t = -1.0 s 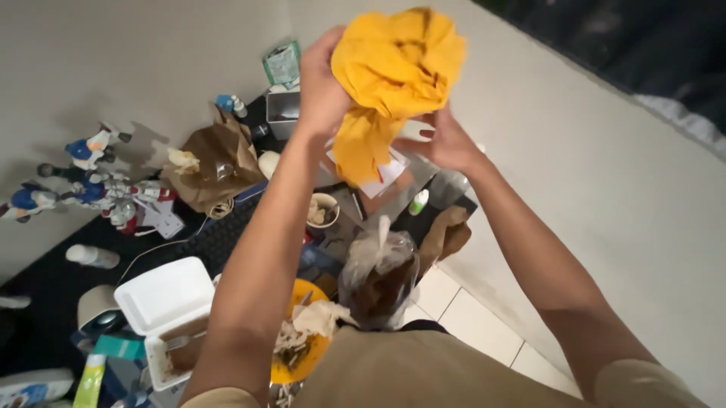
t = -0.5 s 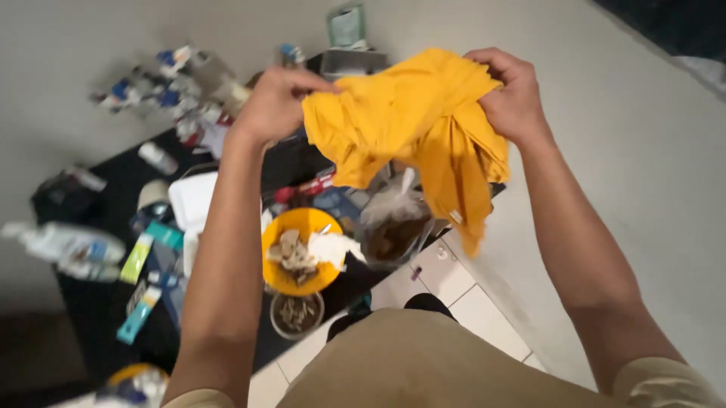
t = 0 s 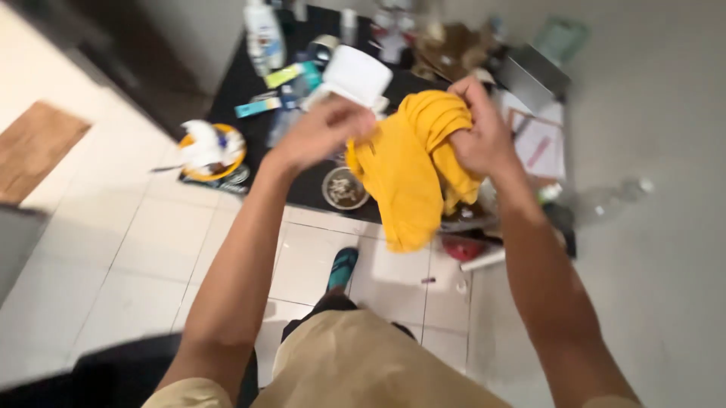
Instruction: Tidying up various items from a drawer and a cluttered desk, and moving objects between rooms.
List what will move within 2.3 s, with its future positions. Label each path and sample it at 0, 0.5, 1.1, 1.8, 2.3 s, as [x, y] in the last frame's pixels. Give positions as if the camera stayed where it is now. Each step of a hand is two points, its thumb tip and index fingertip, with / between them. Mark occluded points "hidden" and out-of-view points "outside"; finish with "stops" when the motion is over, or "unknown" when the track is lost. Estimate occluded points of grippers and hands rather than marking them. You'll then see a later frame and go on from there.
yellow shirt: [411, 159] [173, 199] outside outside outside
left hand: [368, 127]/[367, 119] [49, 222]/[45, 203] outside outside outside
right hand: [448, 116]/[449, 102] [208, 163]/[192, 144] outside outside outside

